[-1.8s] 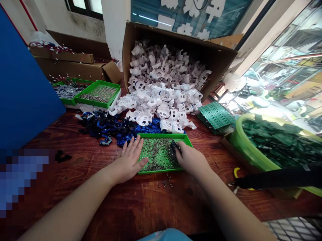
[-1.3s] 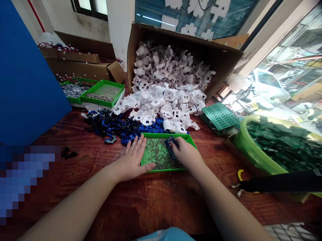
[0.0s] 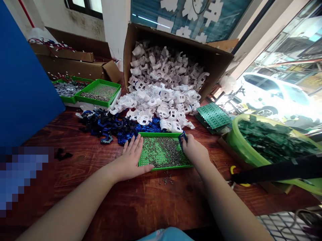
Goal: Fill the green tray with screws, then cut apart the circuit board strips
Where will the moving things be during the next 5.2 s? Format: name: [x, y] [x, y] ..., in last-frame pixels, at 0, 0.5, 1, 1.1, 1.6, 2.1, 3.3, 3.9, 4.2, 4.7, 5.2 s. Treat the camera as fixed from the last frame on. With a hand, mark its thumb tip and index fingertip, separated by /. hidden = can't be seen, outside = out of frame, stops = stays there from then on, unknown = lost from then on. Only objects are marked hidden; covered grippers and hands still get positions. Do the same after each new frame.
dark printed card: [183, 139] [159, 143] [180, 143] [176, 147] [180, 146] [166, 147] [167, 153] [171, 155] [166, 150] [162, 154] [169, 146]
pile of small screws: [166, 151] [156, 153] [163, 152] [162, 152] [162, 152] [158, 153] stops
right hand: [183, 140]/[185, 141] [163, 143]/[165, 143] [181, 144]/[182, 144] [177, 147]/[179, 147] [181, 146]/[183, 145] [168, 150]/[169, 147] [171, 151]/[170, 152] [180, 154]/[174, 155] [169, 149]/[169, 149] [170, 152]/[165, 153] [170, 145]/[170, 144]

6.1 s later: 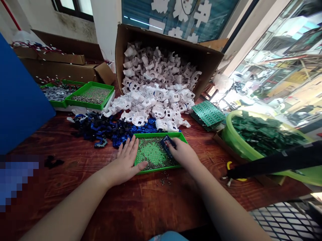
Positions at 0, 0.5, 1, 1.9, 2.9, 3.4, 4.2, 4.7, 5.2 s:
dark printed card: [167, 145] [180, 147] [152, 150] [174, 149] [167, 138] [185, 158] [173, 157] [160, 139] [168, 160]
right hand: [168, 145]/[169, 144] [181, 150]/[181, 151] [156, 153]/[156, 146] [177, 151]/[175, 147] [171, 139]/[168, 138] [187, 156]/[184, 158] [182, 156]/[175, 157] [165, 139]/[161, 138] [171, 156]/[169, 158]

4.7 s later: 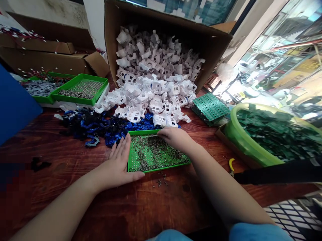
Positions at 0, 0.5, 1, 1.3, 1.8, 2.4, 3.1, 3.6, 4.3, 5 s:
dark printed card: [157, 136] [166, 160] [170, 139] [177, 161] [170, 130] [183, 155] [181, 151] [170, 132] [169, 140] [163, 147]
right hand: [163, 136]/[158, 136] [169, 155]/[166, 158] [176, 141]/[173, 141] [183, 157]/[177, 160] [171, 131]/[168, 131] [184, 153]/[180, 155] [188, 150]/[183, 152] [173, 134]/[170, 133] [172, 140]/[169, 139] [166, 147]/[167, 148]

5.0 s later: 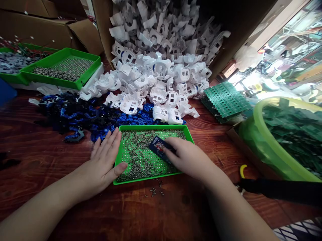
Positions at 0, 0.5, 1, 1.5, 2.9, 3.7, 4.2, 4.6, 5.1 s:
dark printed card: [161, 149] [166, 144] [172, 136] [166, 149] [162, 142] [173, 134] [146, 152] [184, 135] [152, 150]
pile of small screws: [144, 155] [147, 153] [150, 153] [148, 153] [149, 154] [152, 152] [147, 154] [155, 151] [145, 154]
right hand: [165, 148]/[166, 150] [170, 148]/[170, 147] [172, 138]/[172, 134] [174, 151]/[169, 150] [172, 143]/[167, 143] [179, 137]/[176, 135] [152, 153]/[150, 150] [185, 137]/[187, 137] [158, 153]/[159, 150]

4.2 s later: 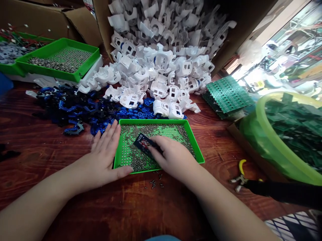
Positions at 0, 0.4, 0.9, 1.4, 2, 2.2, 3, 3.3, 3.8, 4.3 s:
dark printed card: [146, 145] [185, 129] [152, 144] [163, 128] [155, 149] [141, 156] [174, 143] [149, 145] [174, 125] [160, 135]
pile of small screws: [147, 147] [155, 145] [145, 147] [150, 148] [147, 147] [149, 142] [153, 146] [145, 148] [152, 146] [150, 147]
right hand: [152, 147]/[150, 144] [186, 132]/[188, 131] [158, 147]/[159, 143] [171, 131]/[168, 129] [167, 146]/[159, 147] [151, 158]/[146, 155] [178, 146]/[179, 147] [154, 149]/[155, 147] [177, 128]/[177, 126] [169, 137]/[166, 136]

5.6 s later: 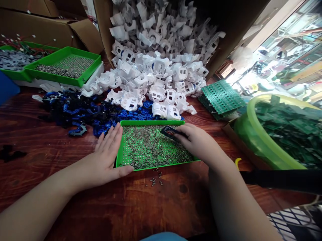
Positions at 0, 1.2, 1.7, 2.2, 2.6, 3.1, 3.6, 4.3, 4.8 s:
dark printed card: [172, 133] [155, 144] [182, 131] [153, 145] [166, 128] [148, 149] [171, 130] [177, 127] [152, 141]
pile of small screws: [153, 147] [150, 147] [155, 145] [148, 148] [148, 147] [148, 144] [151, 145] [155, 144] [144, 147]
left hand: [130, 166]/[122, 129] [128, 157]/[123, 128] [127, 156]/[123, 128] [128, 155]/[123, 128] [127, 156]/[123, 128] [127, 155]/[123, 128] [127, 153]/[122, 127] [120, 145]/[119, 123] [116, 140]/[118, 122]
right hand: [176, 135]/[172, 134] [161, 147]/[162, 149] [183, 132]/[185, 134] [157, 150]/[160, 150] [167, 130]/[168, 129] [156, 148]/[156, 149] [175, 133]/[175, 133] [178, 131]/[179, 130] [153, 144]/[155, 144]

